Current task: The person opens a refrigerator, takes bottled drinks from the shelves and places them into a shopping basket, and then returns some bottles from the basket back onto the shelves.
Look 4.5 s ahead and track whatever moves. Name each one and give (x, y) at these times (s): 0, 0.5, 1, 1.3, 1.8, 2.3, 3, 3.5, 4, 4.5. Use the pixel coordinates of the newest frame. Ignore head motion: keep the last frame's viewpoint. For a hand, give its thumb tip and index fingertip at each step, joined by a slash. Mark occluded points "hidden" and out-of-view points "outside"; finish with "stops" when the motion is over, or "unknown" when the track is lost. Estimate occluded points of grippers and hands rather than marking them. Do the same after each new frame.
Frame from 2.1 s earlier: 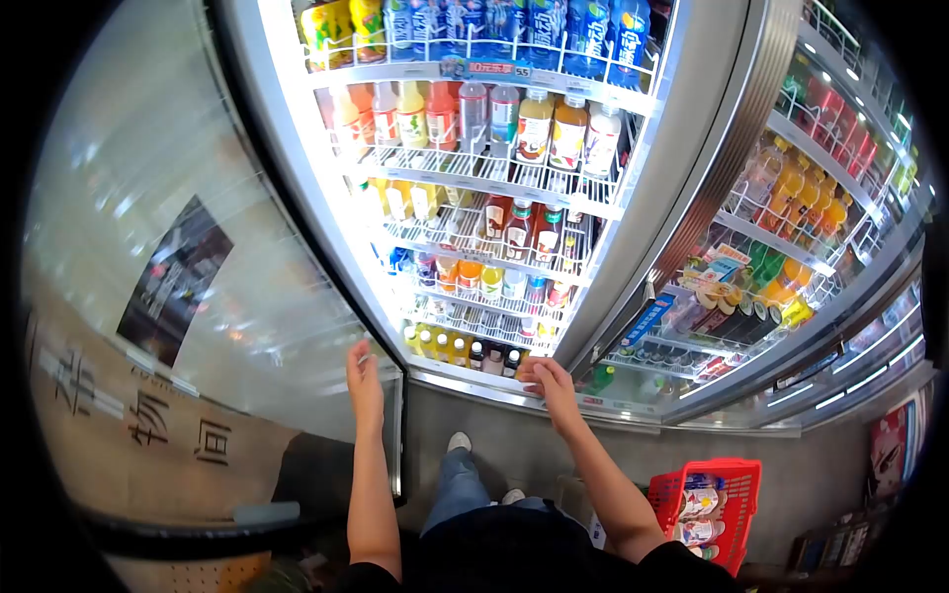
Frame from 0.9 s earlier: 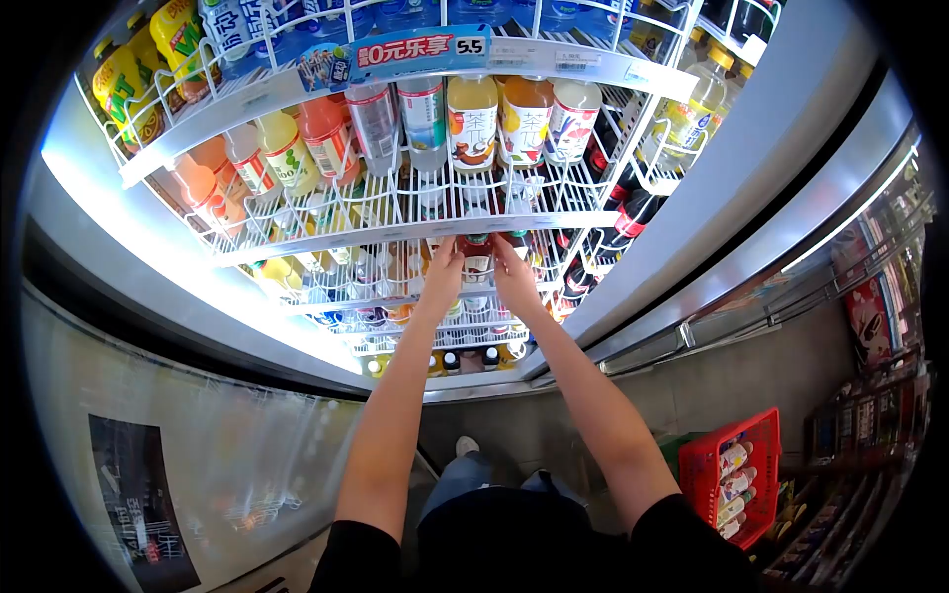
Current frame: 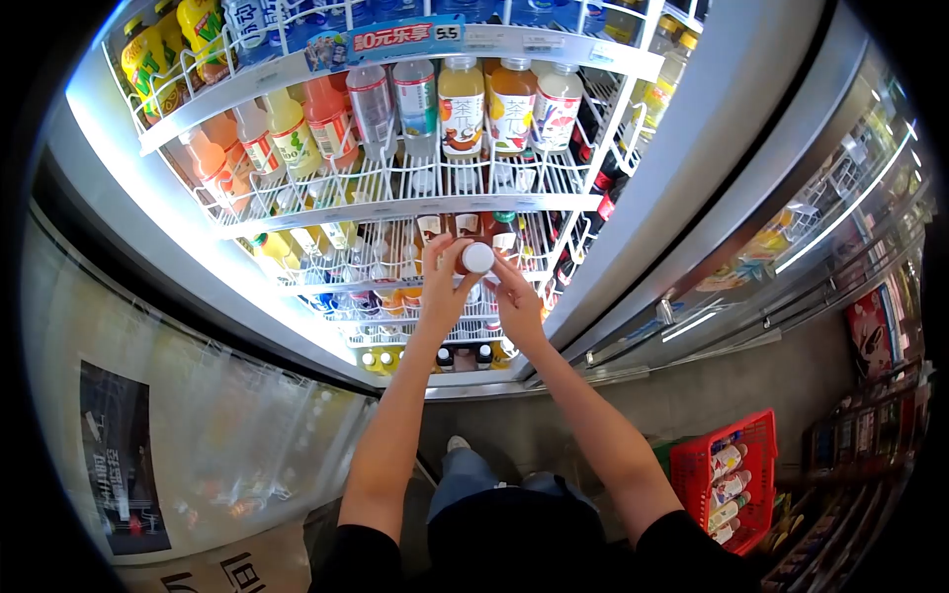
glass refrigerator door: (171, 415) (171, 415) (171, 415) (171, 415) (171, 415) (171, 415) (171, 415) (171, 415) (171, 415) (498, 316)
dark red tea bottle with green neck: (474, 265) (580, 405) (703, 500) (701, 529) (737, 547) (751, 542) (736, 537) stops
left hand: (481, 273)/(467, 244) (547, 398)/(529, 368) (678, 496)/(682, 463) (681, 536)/(691, 508) (727, 553)/(735, 529) (751, 541)/(750, 536) (740, 542)/(742, 531) (709, 487)/(707, 474) (620, 399)/(606, 378) (639, 307)/(636, 353)
right hand: (498, 287)/(489, 257) (546, 433)/(565, 377) (679, 506)/(703, 474) (687, 536)/(702, 513) (726, 564)/(739, 547) (751, 555)/(755, 549) (762, 540)/(765, 534) (739, 510)/(737, 497) (684, 457)/(669, 446) (666, 431)/(650, 422)

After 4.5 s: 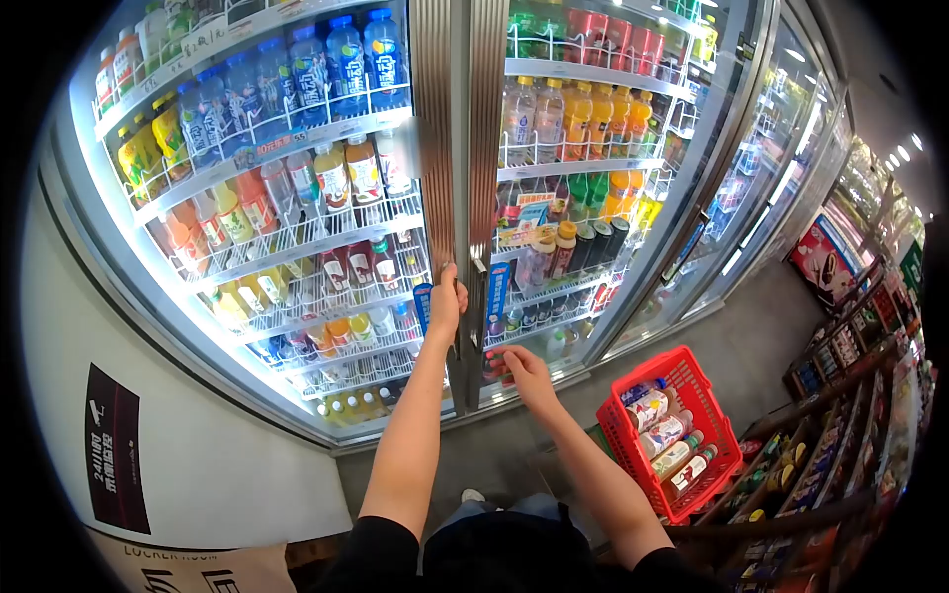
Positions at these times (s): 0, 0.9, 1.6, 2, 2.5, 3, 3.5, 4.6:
glass refrigerator door: (282, 222) (284, 352) (178, 514) (159, 447) stops
left hand: (449, 265)/(462, 300) (452, 423)/(472, 447) (468, 539)/(453, 537) (408, 461)/(403, 447) (346, 473)/(350, 461) (356, 362)/(361, 356) (348, 305)/(353, 300) (374, 274)/(372, 265)
right hand: (508, 354)/(495, 352) (546, 419)/(529, 416) (511, 480)/(490, 479) (480, 439)/(461, 437) (407, 404)/(392, 401) (410, 350)/(401, 344) (399, 296)/(394, 289) (395, 261)/(389, 260)

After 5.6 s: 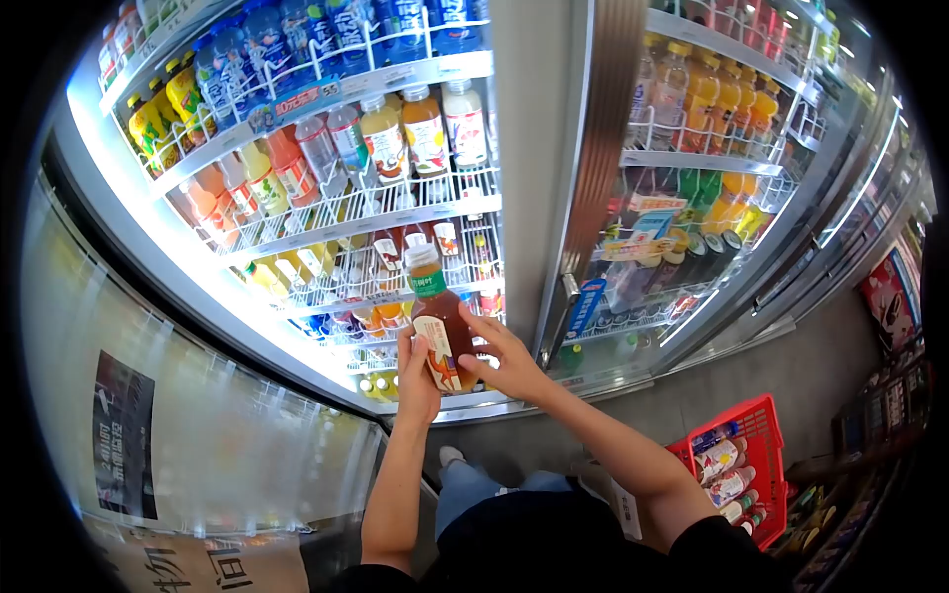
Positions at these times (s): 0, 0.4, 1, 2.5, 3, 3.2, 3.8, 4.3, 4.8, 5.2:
glass refrigerator door: (178, 415) (178, 415) (178, 415) (178, 415) (178, 415) (178, 415) (178, 415) (178, 415) (309, 192) (306, 213)
brown tea bottle with green neck: (440, 326) (503, 361) (568, 479) (735, 442) (730, 433) stops
left hand: (418, 335)/(423, 324) (478, 377)/(484, 355) (550, 493)/(557, 473) (745, 442)/(743, 431) (743, 442)/(741, 436) (732, 447)/(734, 440) (654, 416)/(653, 403) (535, 286)/(551, 313) (533, 280)/(528, 322) (532, 293)/(534, 336)
right hand: (463, 364)/(463, 307) (517, 409)/(537, 345) (572, 514)/(605, 474) (752, 450)/(762, 446) (742, 447)/(751, 443) (753, 455)/(753, 452) (716, 428)/(702, 418) (637, 372)/(609, 368) (605, 374)/(580, 369) (623, 424)/(597, 418)

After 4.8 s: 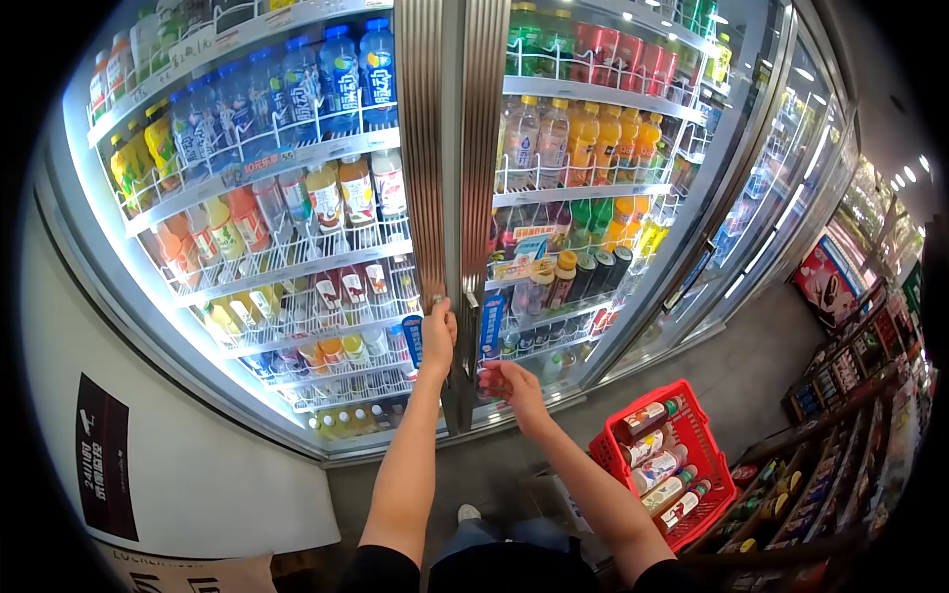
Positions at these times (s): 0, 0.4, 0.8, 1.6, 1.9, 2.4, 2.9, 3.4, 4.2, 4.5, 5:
glass refrigerator door: (274, 237) (251, 278) (254, 410) hidden (79, 420) stops
left hand: (442, 299)/(441, 331) (441, 308)/(446, 340) (448, 382)/(452, 419) outside (400, 555)/(400, 546) (361, 521)/(363, 508) (289, 548)/(291, 533) (241, 492)/(247, 478) (182, 354)/(190, 346) (162, 318)/(171, 309) (155, 259)/(161, 254)
right hand: (505, 364)/(487, 364) (524, 399)/(503, 398) (518, 434)/(496, 436) outside (450, 562)/(426, 557) (409, 521)/(388, 517) (361, 497)/(343, 494) (322, 457)/(308, 451) (273, 332)/(263, 334) (241, 307)/(234, 309) (189, 249)/(183, 242)

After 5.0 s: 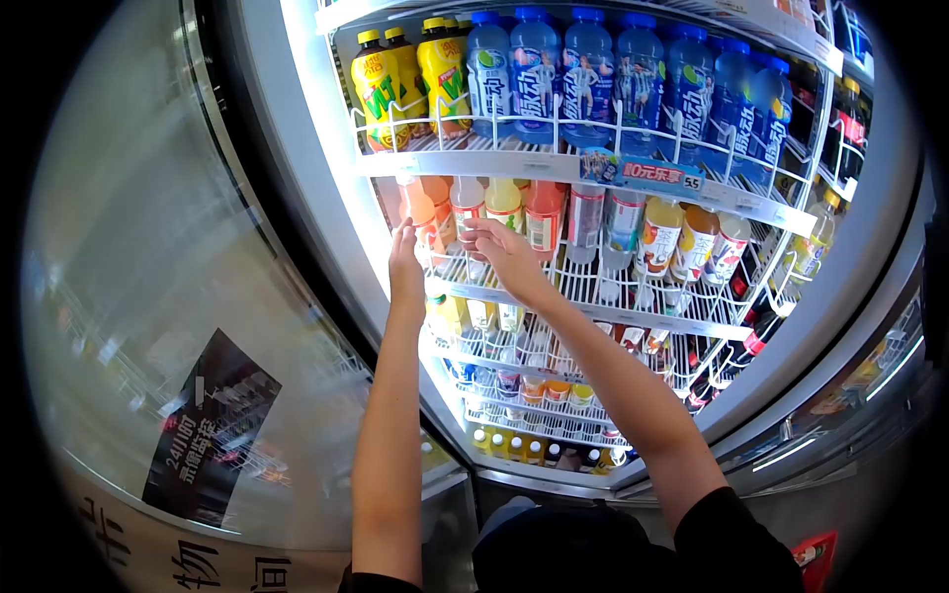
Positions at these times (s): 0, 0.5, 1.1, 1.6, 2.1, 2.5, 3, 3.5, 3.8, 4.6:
pink C100 drink bottle: (420, 215) (421, 218) (422, 225) (421, 220) (405, 226) (434, 247) (542, 328) (653, 405) (682, 440) (712, 590)
left hand: (409, 231)/(414, 224) (385, 213)/(407, 208) (374, 231)/(407, 213) (376, 235)/(404, 214) (384, 254)/(385, 237) (431, 267)/(408, 240) (530, 328)/(521, 299) (640, 407)/(653, 391) (676, 444)/(686, 427) outside/(714, 574)
right hand: (478, 241)/(465, 226) (444, 223)/(448, 203) (437, 230)/(434, 210) (414, 232)/(427, 203) (406, 242)/(403, 206) (440, 264)/(445, 219) (558, 316)/(562, 285) (683, 427)/(682, 381) (706, 464)/(707, 421) outside/(727, 580)

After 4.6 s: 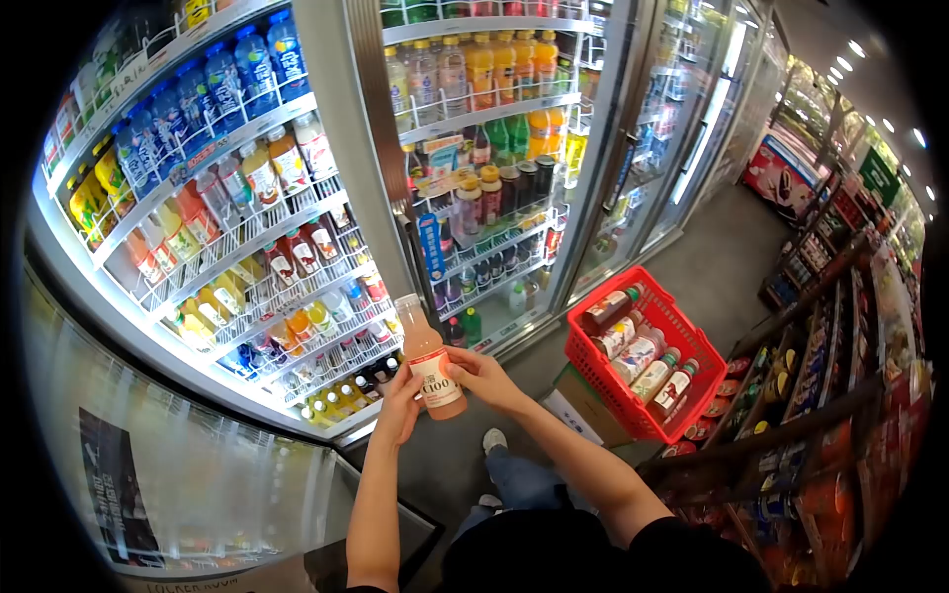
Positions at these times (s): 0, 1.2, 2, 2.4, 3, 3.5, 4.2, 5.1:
glass refrigerator door: (178, 474) (178, 474) (178, 474) (178, 474) (178, 474) (178, 474) (178, 474) (221, 195)
pink C100 drink bottle: (430, 363) (639, 342) (637, 325) (640, 326) (633, 333) stops
left hand: (418, 372)/(421, 351) (641, 349)/(636, 335) (639, 342)/(634, 322) (637, 339)/(636, 319) (619, 296)/(624, 285) (554, 325)/(553, 317) (395, 266)/(379, 265) (372, 223)/(382, 253)
right hand: (448, 366)/(439, 348) (654, 353)/(653, 342) (649, 331)/(649, 336) (649, 330)/(650, 339) (669, 299)/(664, 298) (601, 295)/(590, 292) (486, 253)/(475, 255) (442, 237)/(431, 240)

